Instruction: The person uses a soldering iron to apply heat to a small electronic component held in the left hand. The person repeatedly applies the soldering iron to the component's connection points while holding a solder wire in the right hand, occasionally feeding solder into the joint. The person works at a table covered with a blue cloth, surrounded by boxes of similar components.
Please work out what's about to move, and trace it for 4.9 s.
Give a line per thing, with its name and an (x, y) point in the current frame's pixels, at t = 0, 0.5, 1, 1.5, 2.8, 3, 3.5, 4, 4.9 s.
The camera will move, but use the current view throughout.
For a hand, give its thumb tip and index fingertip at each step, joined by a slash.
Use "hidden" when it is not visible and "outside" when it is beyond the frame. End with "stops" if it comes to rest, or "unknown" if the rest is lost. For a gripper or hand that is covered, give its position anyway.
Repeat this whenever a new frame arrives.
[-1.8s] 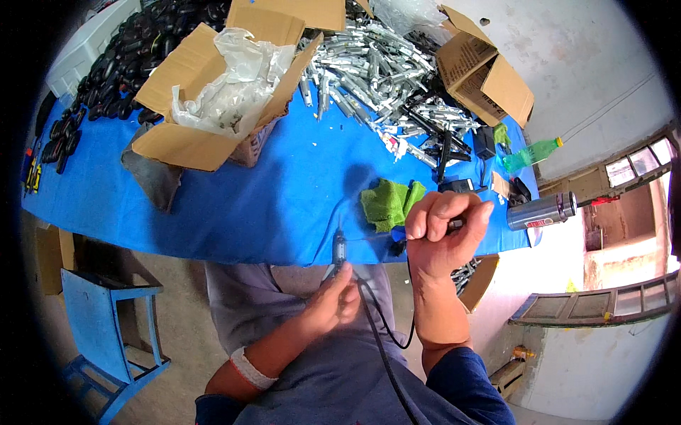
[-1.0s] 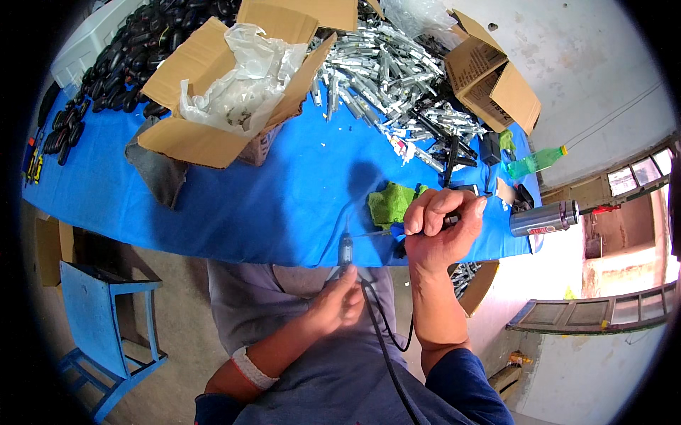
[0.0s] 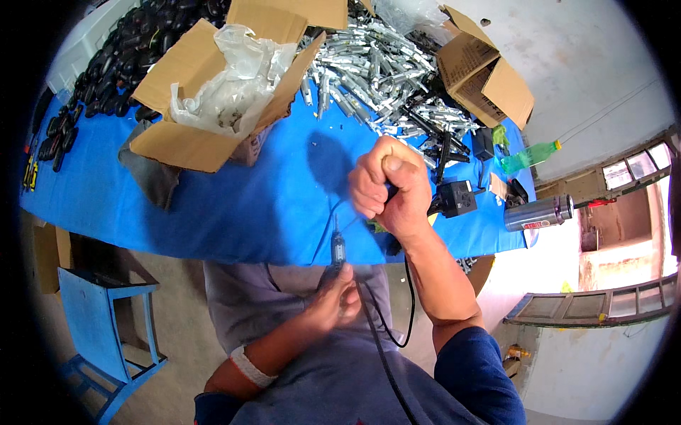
blue-handled screwdriver: (385, 193) (355, 226) (366, 222) (373, 220) (375, 215) (377, 213) (386, 206) (380, 208) (380, 210)
right hand: (394, 156)/(386, 185) (406, 204)/(377, 232) (417, 190)/(389, 194) (412, 190)/(407, 182) (385, 203)/(401, 179) (388, 207)/(397, 176) (379, 208)/(397, 187) (379, 216)/(388, 183) (397, 199)/(403, 174)

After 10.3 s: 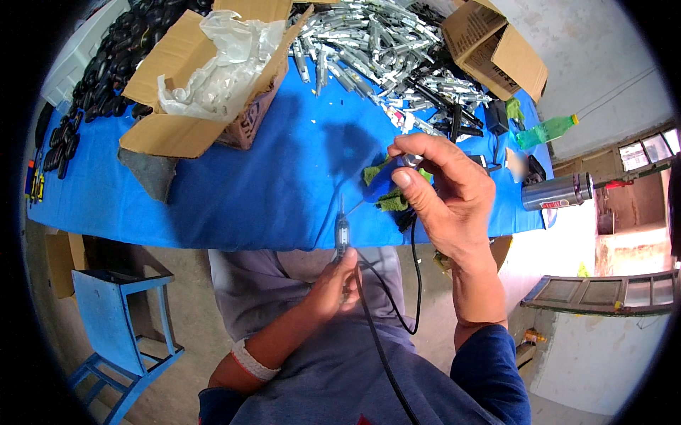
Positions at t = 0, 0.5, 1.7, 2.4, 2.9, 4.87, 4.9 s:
blue-handled screwdriver: (378, 186) (396, 189) hidden hidden hidden (406, 202) (405, 202)
left hand: (348, 247)/(352, 287) (348, 247)/(352, 285) (354, 249)/(351, 279) (358, 248)/(354, 281) (356, 245)/(355, 279) (334, 245)/(348, 281) (334, 245)/(348, 281)
right hand: (397, 175)/(400, 143) (427, 182)/(425, 145) (347, 220)/(356, 219) (351, 220)/(355, 216) (347, 219)/(357, 217) (492, 172)/(463, 165) (491, 172)/(462, 165)

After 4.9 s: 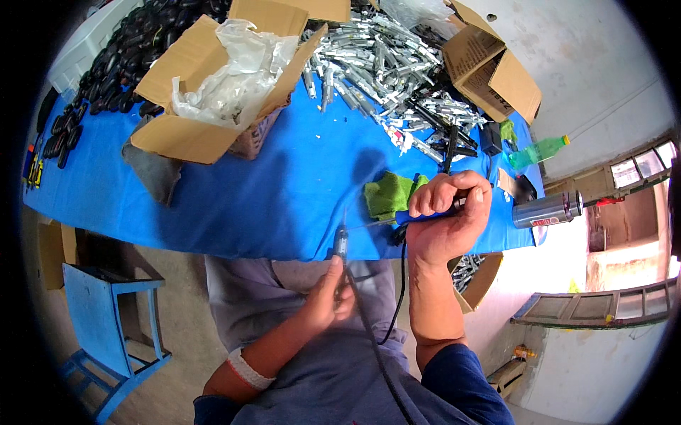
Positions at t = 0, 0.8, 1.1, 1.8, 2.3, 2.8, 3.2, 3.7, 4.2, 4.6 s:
blue-handled screwdriver: (405, 216) (400, 205) (400, 203) (383, 202) (386, 199) (385, 199) (422, 208) hidden hidden hidden
right hand: (485, 190)/(459, 183) (463, 167)/(430, 168) (464, 174)/(433, 168) (407, 185)/(418, 158) (416, 187)/(413, 157) (413, 189)/(411, 158) (407, 183)/(406, 169) (344, 231)/(352, 226) (350, 231)/(351, 226) (364, 169)/(369, 166)

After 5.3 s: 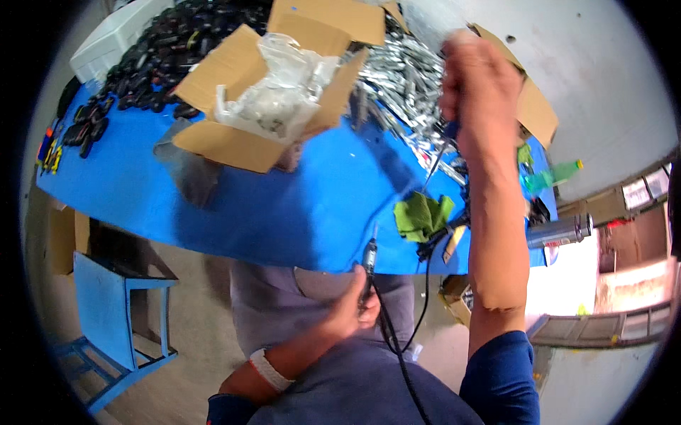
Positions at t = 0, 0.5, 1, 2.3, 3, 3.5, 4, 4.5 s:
blue-handled screwdriver: (449, 134) (475, 260) (449, 264) (434, 266) (428, 281) (431, 259) stops
right hand: (463, 42)/(447, 55) (552, 243)/(526, 244) (524, 246)/(495, 247) (507, 246)/(475, 252) (474, 262)/(445, 272) (476, 253)/(457, 240) (476, 241)/(447, 230) (465, 249)/(457, 241)

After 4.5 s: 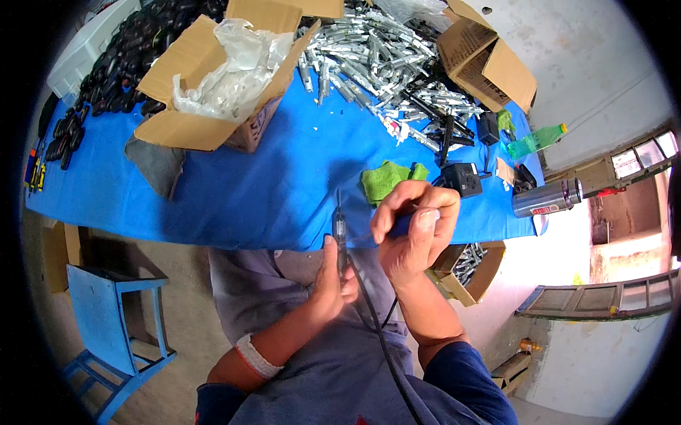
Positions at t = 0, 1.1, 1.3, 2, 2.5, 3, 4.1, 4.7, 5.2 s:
blue-handled screwdriver: (394, 228) (380, 224) (383, 222) (383, 223) (385, 223) (378, 232) stops
right hand: (431, 212)/(424, 206) (389, 222)/(405, 199) (392, 222)/(412, 186) (391, 226)/(408, 195) (404, 222)/(411, 193) (391, 241)/(398, 214) (394, 222)/(407, 193) (399, 248)/(395, 222) (385, 236)/(401, 211)

